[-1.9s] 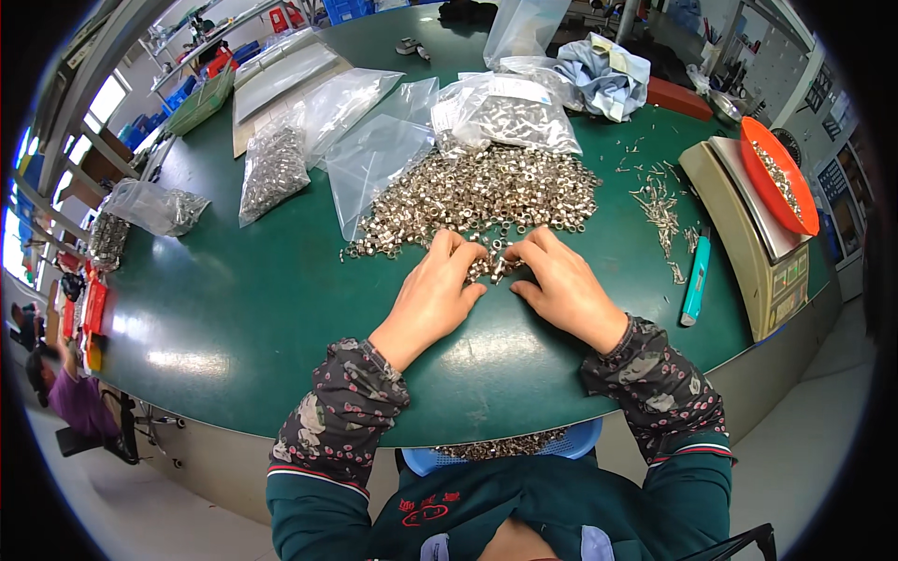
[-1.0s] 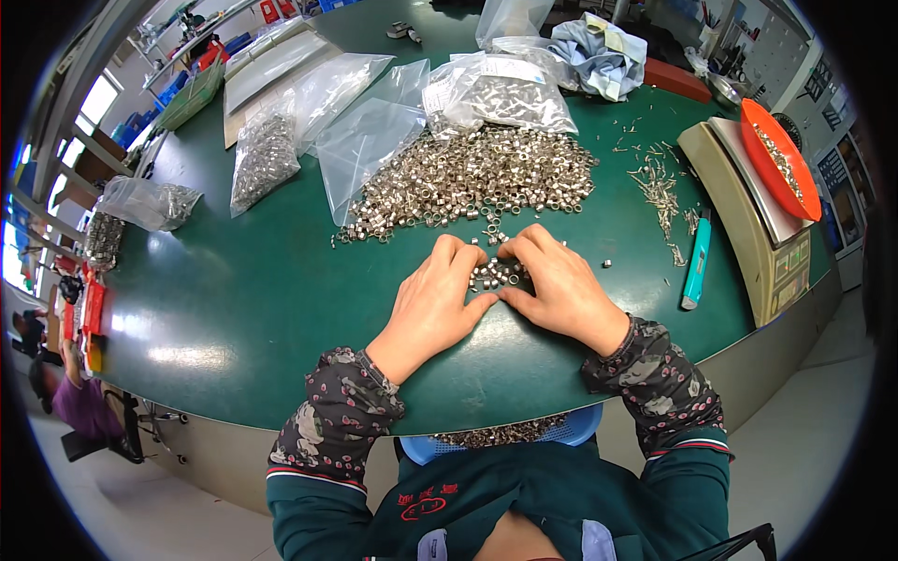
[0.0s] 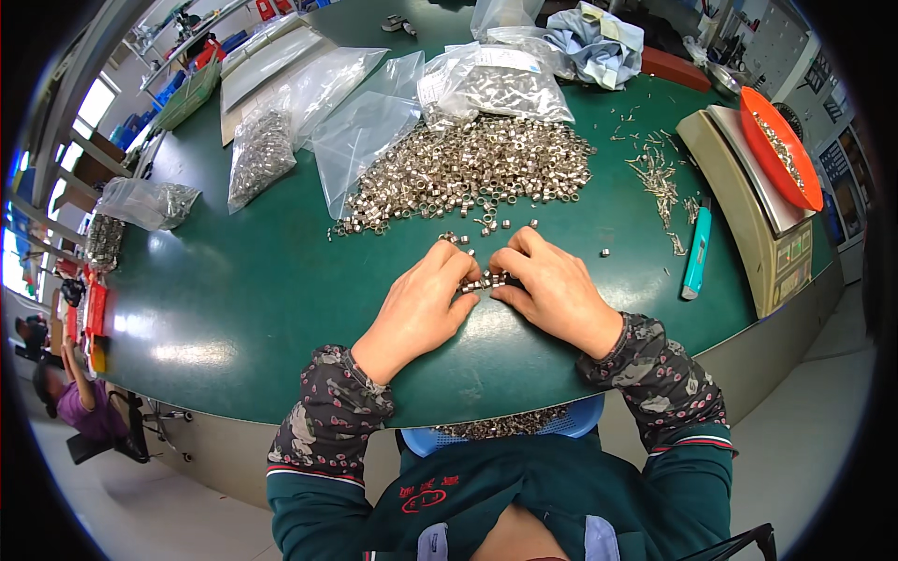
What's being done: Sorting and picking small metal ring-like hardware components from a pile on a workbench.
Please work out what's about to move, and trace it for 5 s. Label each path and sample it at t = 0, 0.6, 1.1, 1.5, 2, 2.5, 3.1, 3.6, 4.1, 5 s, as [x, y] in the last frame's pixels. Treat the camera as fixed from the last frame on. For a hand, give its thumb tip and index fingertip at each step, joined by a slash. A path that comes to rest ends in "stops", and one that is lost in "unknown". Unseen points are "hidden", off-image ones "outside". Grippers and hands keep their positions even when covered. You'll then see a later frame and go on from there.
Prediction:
bunch of small metal rings: [485, 282] [488, 294] [493, 294] [484, 300] [498, 344] [498, 344] [498, 344] [499, 379] hidden hidden
left hand: [470, 300]/[468, 279] [475, 318]/[476, 280] [481, 296]/[478, 279] [450, 288]/[451, 282] [439, 302]/[458, 287] [445, 323]/[461, 310] [459, 324]/[471, 310] [472, 373]/[490, 356] [426, 316]/[435, 306] [465, 257]/[456, 225]
right hand: [499, 296]/[502, 270] [508, 312]/[502, 283] [494, 308]/[498, 284] [506, 304]/[510, 289] [535, 292]/[521, 277] [522, 249]/[517, 224] [521, 309]/[519, 300] [529, 366]/[512, 358] [477, 370]/[459, 321] [483, 240]/[486, 207]

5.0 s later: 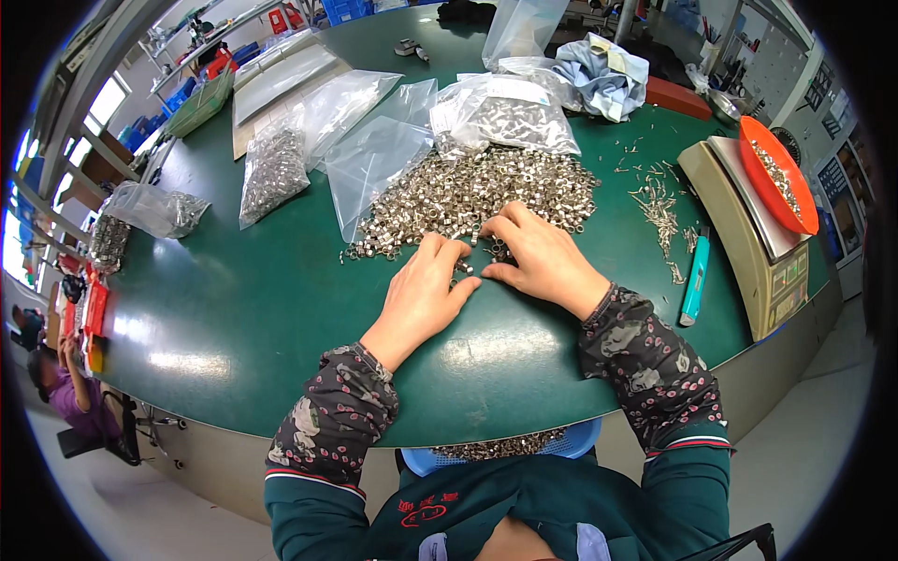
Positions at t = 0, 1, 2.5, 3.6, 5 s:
bunch of small metal rings: [484, 254] [509, 295] hidden hidden hidden
left hand: [472, 284]/[464, 253] [478, 305]/[481, 279] [465, 327]/[466, 314] [452, 364]/[456, 350] [517, 318]/[509, 256]
right hand: [490, 269]/[493, 236] [533, 284]/[522, 267] [532, 296]/[534, 286] [618, 235]/[625, 219] [543, 305]/[552, 252]

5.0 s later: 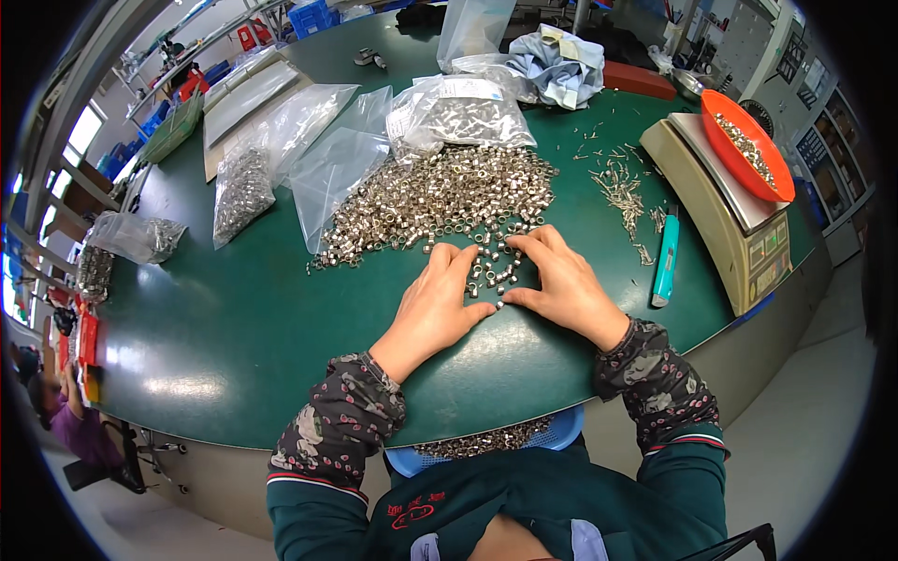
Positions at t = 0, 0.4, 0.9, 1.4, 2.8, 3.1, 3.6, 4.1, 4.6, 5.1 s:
bunch of small metal rings: [492, 269] [491, 281] [485, 283] [476, 292] [483, 325] [494, 342] [493, 367] hidden hidden hidden
left hand: [485, 313]/[471, 253] [480, 315]/[474, 263] [478, 303]/[477, 273] [467, 305]/[472, 283] [465, 350]/[466, 337] [445, 329]/[457, 309] [466, 369]/[479, 357] [460, 433]/[469, 419] [459, 278]/[465, 246] [492, 269]/[492, 250]
right hand: [509, 298]/[514, 244] [508, 307]/[505, 266] [497, 301]/[491, 268] [483, 304]/[488, 282] [504, 327]/[502, 312] [531, 307]/[519, 296] [519, 365]/[502, 354] [478, 384]/[464, 350] [549, 275]/[551, 233] [524, 268]/[529, 249]

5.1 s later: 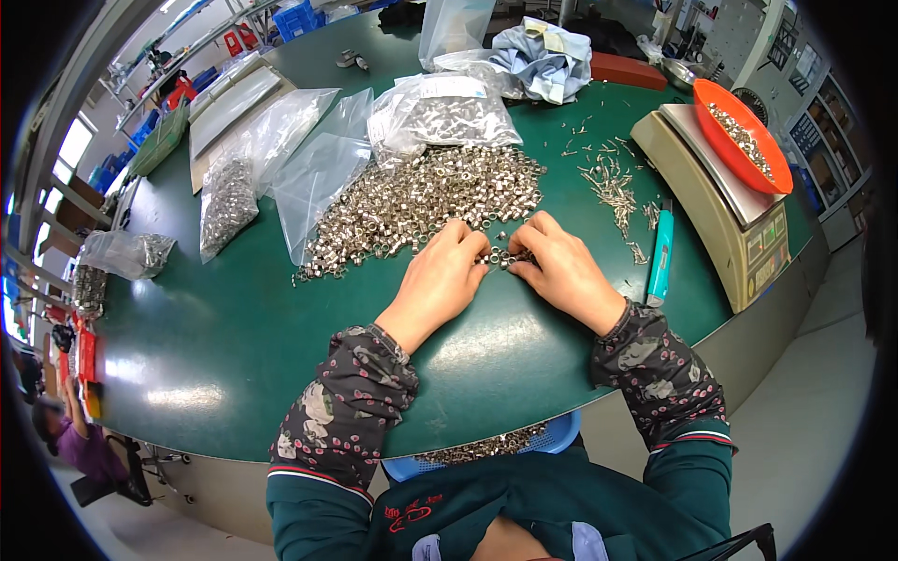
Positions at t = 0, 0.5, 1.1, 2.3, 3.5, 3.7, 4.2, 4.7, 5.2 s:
bunch of small metal rings: [500, 258] [504, 307] [501, 316] [480, 444] hidden hidden hidden hidden hidden
bunch of small metal rings: hidden hidden hidden hidden [504, 237] [509, 276] [492, 342] [486, 353] hidden
left hand: [480, 272]/[479, 252] [470, 328]/[473, 310] [457, 310]/[476, 289] [453, 453]/[475, 434] [483, 263]/[486, 248] [464, 291]/[466, 280] [435, 332]/[449, 313] [452, 353]/[469, 335] [444, 464]/[460, 445]
right hand: [513, 270]/[517, 250] [527, 286]/[519, 266] [535, 290]/[518, 284] [513, 447]/[489, 434] [518, 249]/[517, 239] [518, 284]/[517, 274] [531, 320]/[524, 308] [505, 348]/[491, 340] [473, 411]/[459, 387]

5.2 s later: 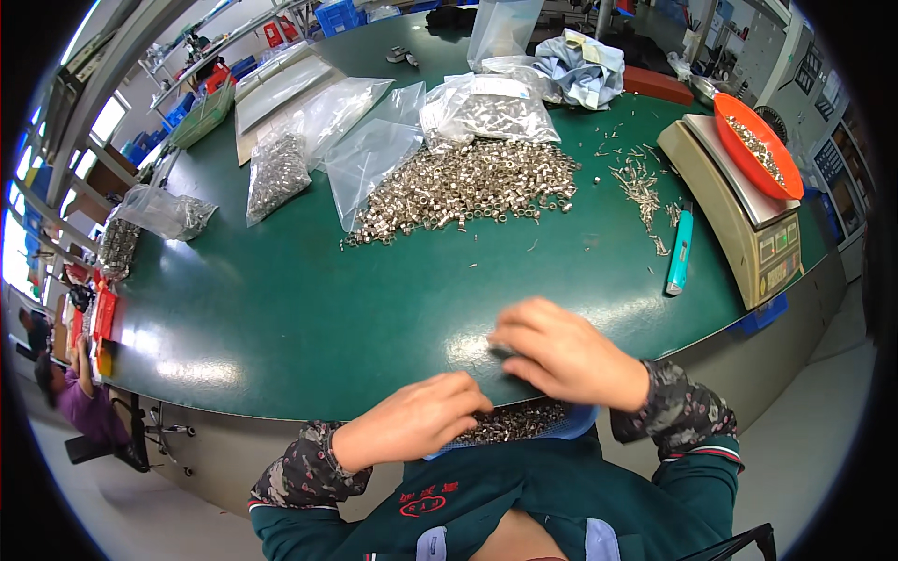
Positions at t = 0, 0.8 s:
left hand: [472, 432]/[488, 414] [458, 393]/[469, 379]
right hand: [506, 378]/[495, 353] [482, 297]/[490, 246]

